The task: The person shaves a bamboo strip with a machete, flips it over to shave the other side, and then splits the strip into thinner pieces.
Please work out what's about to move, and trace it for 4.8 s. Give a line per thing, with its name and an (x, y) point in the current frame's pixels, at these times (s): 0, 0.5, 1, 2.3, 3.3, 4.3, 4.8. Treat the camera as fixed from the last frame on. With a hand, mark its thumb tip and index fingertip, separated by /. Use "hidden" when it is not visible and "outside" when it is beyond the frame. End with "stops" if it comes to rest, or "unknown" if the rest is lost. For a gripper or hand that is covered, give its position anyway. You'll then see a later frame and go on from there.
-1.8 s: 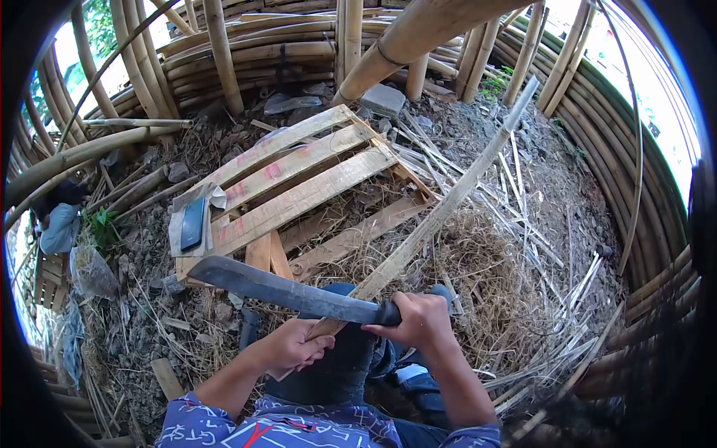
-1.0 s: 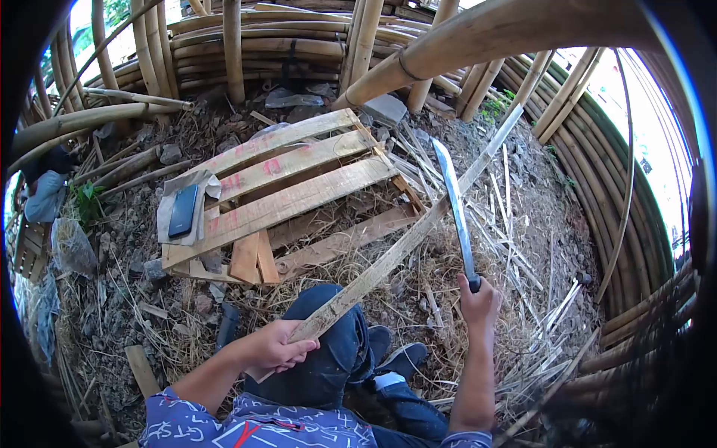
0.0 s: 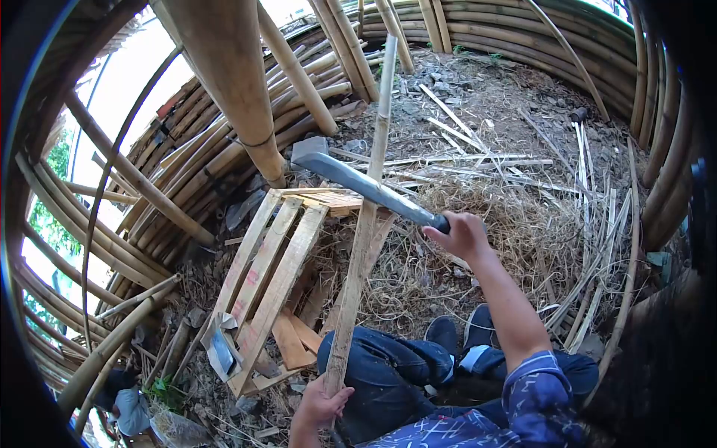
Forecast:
machete with black handle: (381, 195) (329, 292) (359, 265) (403, 179) (424, 243) (471, 215) (515, 178)
long flat bamboo strip: (364, 230) (363, 221) (383, 215) (410, 228) (427, 234) (447, 250) (463, 270)
left hand: (350, 386)/(342, 386) (347, 385)/(339, 385) (347, 382)/(342, 378) (351, 392)/(343, 388) (349, 394)/(340, 391) (348, 396)/(338, 391) (342, 408)/(343, 398)
right hand: (420, 231)/(443, 228) (375, 292)/(400, 269) (403, 281)/(425, 264) (444, 209)/(465, 212) (459, 253)/(479, 241) (493, 238)/(520, 238) (530, 194)/(554, 199)

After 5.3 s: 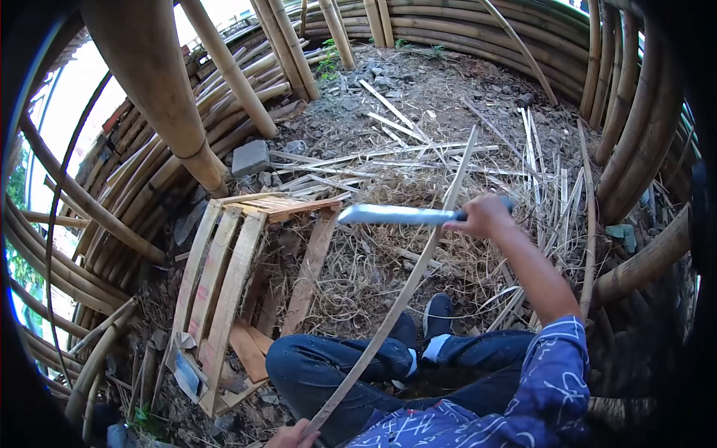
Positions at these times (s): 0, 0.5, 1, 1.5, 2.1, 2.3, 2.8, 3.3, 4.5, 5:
machete with black handle: (423, 216) (493, 196) (510, 198) (519, 196) (541, 192) (498, 244) (509, 229) (520, 224) (576, 188) (541, 222)
long flat bamboo strip: (410, 287) (431, 295) (424, 301) (438, 310) (463, 311) (462, 306) (474, 302) (476, 305) (483, 313) (474, 306)
left hand: (312, 433)/(309, 425) (317, 437)/(314, 432) (315, 444)/(317, 438) (318, 444)/(320, 439) (330, 440)/(334, 437) (332, 438)/(334, 434) (333, 438)/(335, 433) (333, 437)/(336, 431) stops
right hand: (446, 228)/(474, 224) (514, 210)/(538, 213) (526, 214)/(549, 219) (536, 216)/(553, 223) (556, 216)/(576, 221) (538, 252)/(552, 242) (546, 236)/(566, 228) (542, 246)/(563, 236) (585, 212)/(605, 215) (578, 232)/(590, 223)

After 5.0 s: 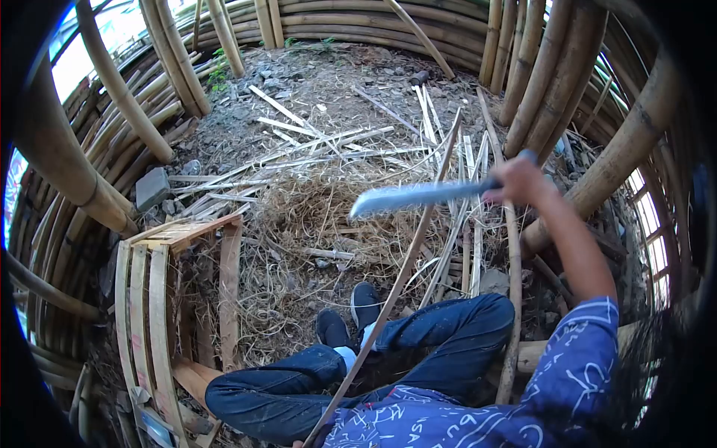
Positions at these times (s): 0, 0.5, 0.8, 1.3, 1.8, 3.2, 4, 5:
machete with black handle: (443, 193) (482, 171) (435, 186) (351, 255) (300, 297) (194, 337) (182, 304) (188, 307)
long flat bamboo strip: (398, 288) (401, 294) (373, 322) (274, 328) (170, 346) (207, 372) (199, 348) (201, 343)
left hand: (310, 447)/(305, 442) outside/(304, 447) outside/(304, 447) outside/(298, 446) outside/(259, 446) outside outside outside
right hand: (485, 194)/(498, 183) (478, 191)/(493, 202) (447, 214)/(450, 234) (386, 306)/(395, 314) (335, 348)/(346, 352) (242, 355)/(261, 328) (236, 322)/(254, 292) (247, 329)/(265, 303)

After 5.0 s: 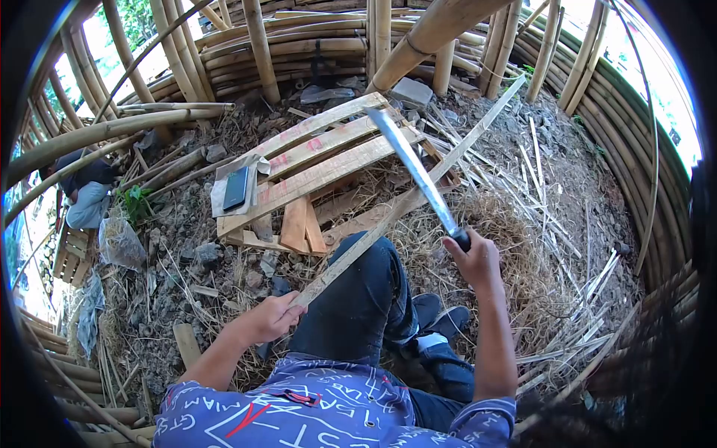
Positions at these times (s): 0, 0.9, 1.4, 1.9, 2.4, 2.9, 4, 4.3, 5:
machete with black handle: (423, 181) (379, 199) (435, 180) (378, 212) (355, 226) (317, 242) (362, 218) (369, 209) (335, 224)
long flat bamboo strip: (401, 205) (410, 204) (415, 205) (396, 214) (401, 222) (388, 228) (404, 210) stops
left hand: (301, 304)/(303, 305) (310, 310)/(308, 304) (304, 309)/(303, 297) (312, 314)/(312, 311) (323, 303)/(319, 311) (327, 305)/(316, 316) (330, 329)/(311, 324) (326, 329)/(308, 324) (324, 330)/(309, 323)
right hand: (443, 237)/(461, 242) (413, 249)/(436, 244) (447, 235)/(464, 240) (410, 262)/(432, 260) (398, 284)/(416, 289) (368, 292)/(396, 284) (398, 267)/(425, 264) (409, 258)/(432, 253) (382, 268)/(406, 259)

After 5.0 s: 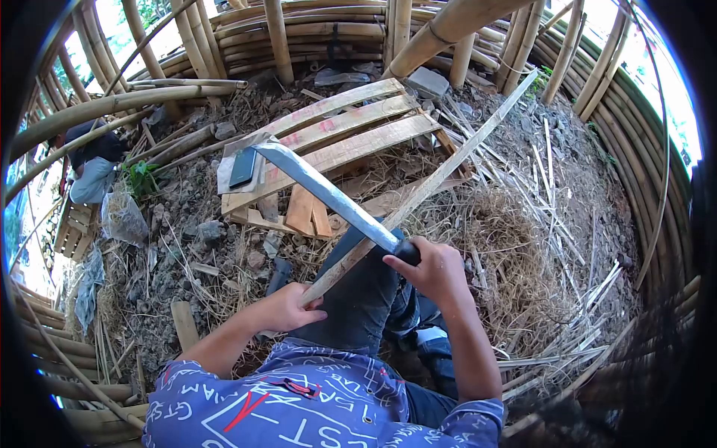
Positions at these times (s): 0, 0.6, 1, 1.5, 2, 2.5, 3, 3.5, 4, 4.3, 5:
machete with black handle: (345, 206) (420, 170) (366, 186) (387, 175) (351, 220) (390, 181) (426, 171) (366, 227) (406, 173) (376, 210) (363, 220)
long flat bamboo strip: (417, 198) (431, 181) (429, 173) (429, 170) (422, 176) (429, 167) (435, 165) (434, 170) (426, 171) stops
right hand: (391, 256)/(415, 249) (439, 229)/(458, 234) (415, 239)/(442, 236) (436, 219)/(461, 215) (397, 249)/(433, 242) (426, 239)/(454, 237) (448, 216)/(470, 222) (408, 250)/(443, 245) (441, 222)/(464, 228) (421, 237)/(453, 235) (407, 247)/(442, 243)

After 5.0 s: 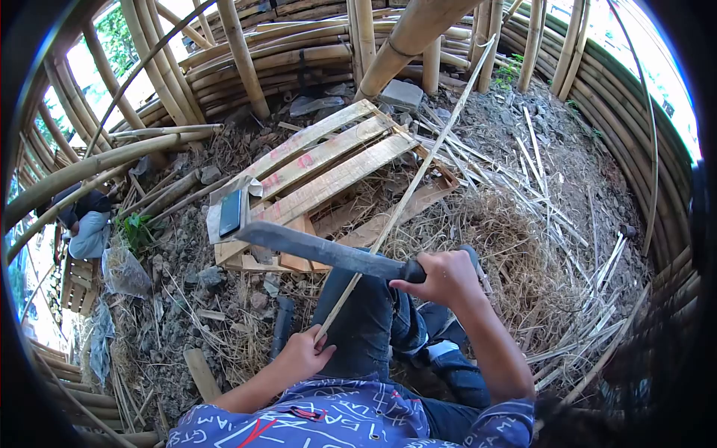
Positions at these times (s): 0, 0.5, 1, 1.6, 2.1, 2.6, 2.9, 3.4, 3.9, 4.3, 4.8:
machete with black handle: (350, 259) (441, 172) (356, 256) (379, 199) (448, 173) (367, 225) (447, 151) (380, 229) (438, 170) (498, 129) (428, 203)
long flat bamboo strip: (408, 195) (416, 198) (418, 185) (411, 185) (420, 198) (416, 185) (421, 187) (421, 183) (432, 177) (441, 187) (442, 182)
left hand: (335, 347)/(319, 343) (330, 346)/(314, 340) (334, 344)/(318, 341) (337, 346)/(322, 341) (331, 343)/(314, 336) (334, 340)/(318, 335) (330, 339)/(316, 334) (325, 338)/(314, 333) (324, 333)/(315, 329) stops
right hand: (397, 279)/(433, 268) (456, 222)/(469, 238) (396, 279)/(433, 266) (418, 246)/(443, 248) (460, 217)/(470, 236) (409, 257)/(434, 261) (461, 203)/(478, 219) (430, 251)/(459, 245) (468, 211)/(484, 224) (508, 175)/(518, 199) (478, 225)/(502, 220)

